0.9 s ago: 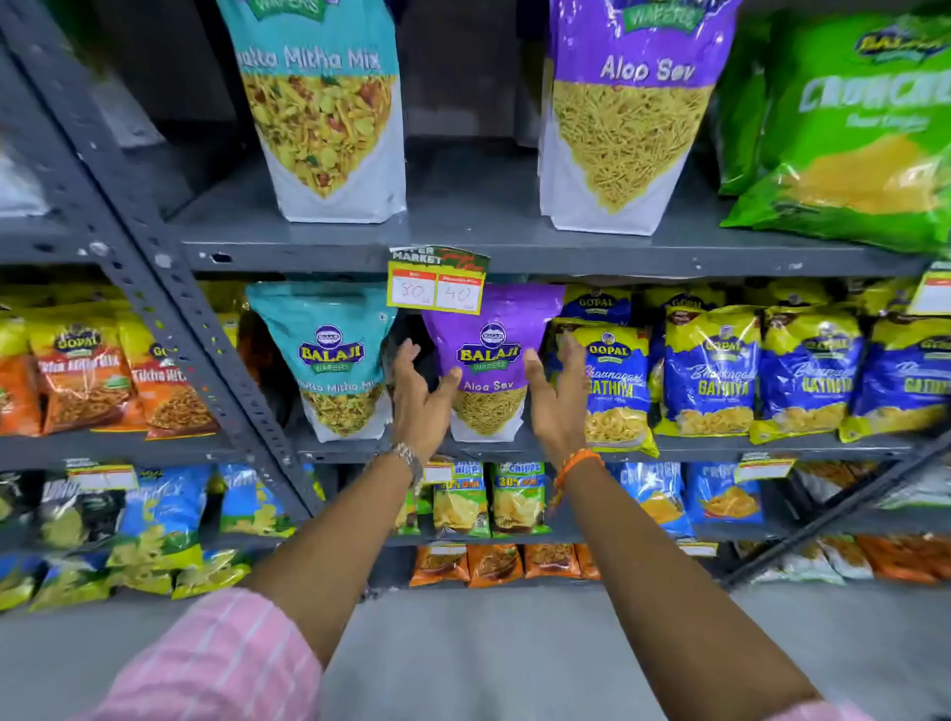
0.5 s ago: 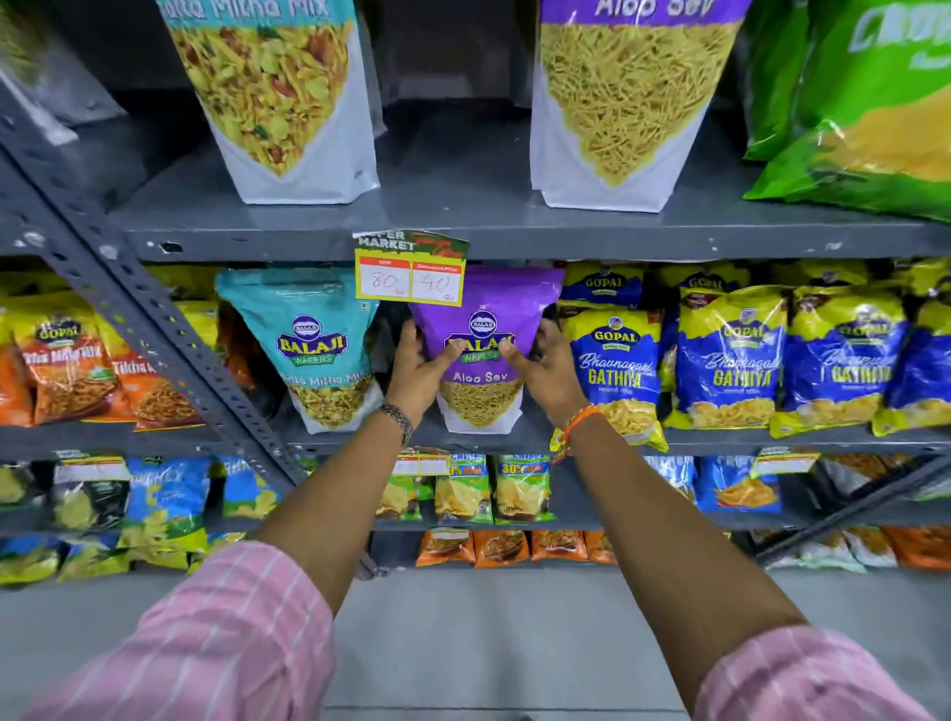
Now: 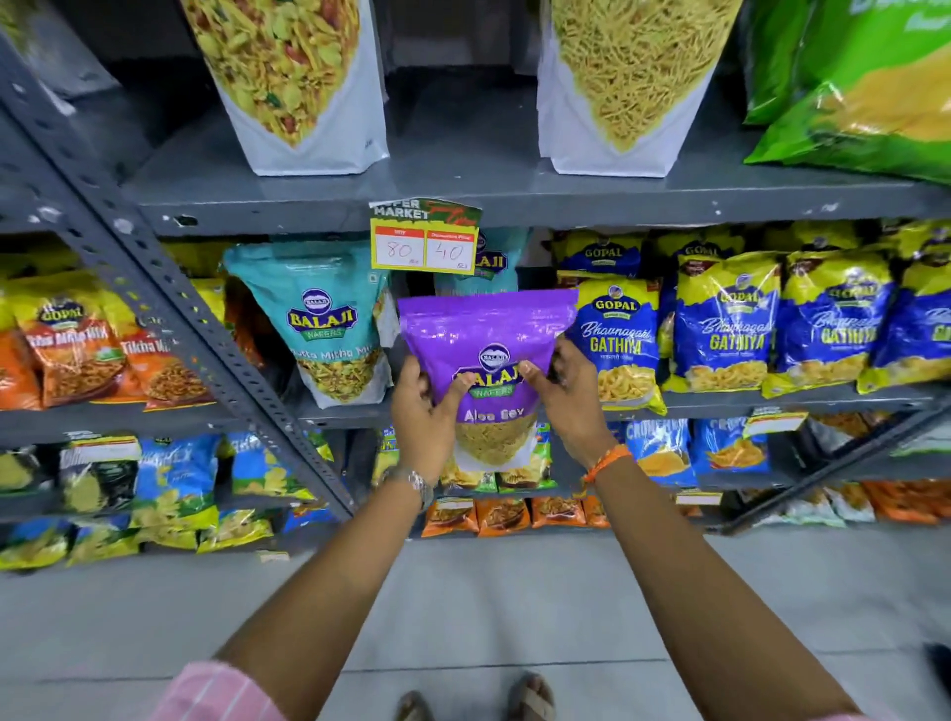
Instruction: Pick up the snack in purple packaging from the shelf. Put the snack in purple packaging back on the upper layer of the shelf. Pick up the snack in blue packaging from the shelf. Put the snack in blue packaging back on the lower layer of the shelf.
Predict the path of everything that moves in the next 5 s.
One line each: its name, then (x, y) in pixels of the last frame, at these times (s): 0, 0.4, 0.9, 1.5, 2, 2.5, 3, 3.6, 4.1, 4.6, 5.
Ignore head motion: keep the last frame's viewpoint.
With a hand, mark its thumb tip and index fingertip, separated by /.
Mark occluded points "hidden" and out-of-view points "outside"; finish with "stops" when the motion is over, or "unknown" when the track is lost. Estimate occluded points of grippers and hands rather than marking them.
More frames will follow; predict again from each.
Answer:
purple Balaji Aloo Sev pouch: (492, 384) (487, 358) outside outside stops
teal-blue Balaji Khatta Mitha Mix pouch: (282, 37) (282, 37) (282, 37) (282, 37) (282, 37) outside (221, 1) (318, 264) (449, 413) (482, 316) (482, 322)
left hand: (470, 376)/(443, 351) (454, 326)/(414, 303) outside outside outside (251, 69)/(205, 41) (195, 87)/(102, 101) (250, 381)/(206, 322) (434, 478)/(409, 435) (469, 375)/(445, 336) (470, 370)/(447, 334)
right hand: (521, 365)/(529, 353) (538, 321)/(538, 291) outside outside (247, 44)/outside (269, 72)/outside (243, 65)/outside (316, 347)/(351, 290) (458, 462)/(475, 433) (496, 361)/(517, 338) (498, 360)/(517, 334)

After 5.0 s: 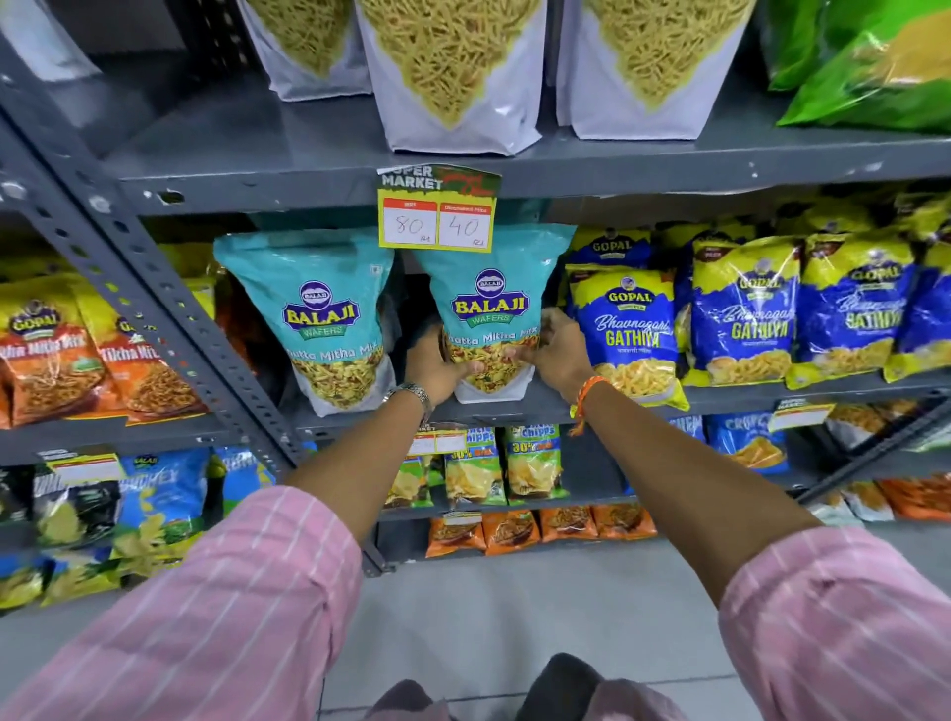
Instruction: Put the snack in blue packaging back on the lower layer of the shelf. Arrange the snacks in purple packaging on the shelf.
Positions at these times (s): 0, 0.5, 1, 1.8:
purple Balaji Aloo Sev pouch: (453, 30) (453, 30) (453, 30) (381, 9)
left hand: (481, 368)/(455, 331) (487, 370)/(439, 335) (392, 155)/(337, 106) (317, 58)/(271, 20)
right hand: (510, 357)/(529, 329) (515, 347)/(543, 312) (534, 75)/(578, 29) (359, 32)/outside

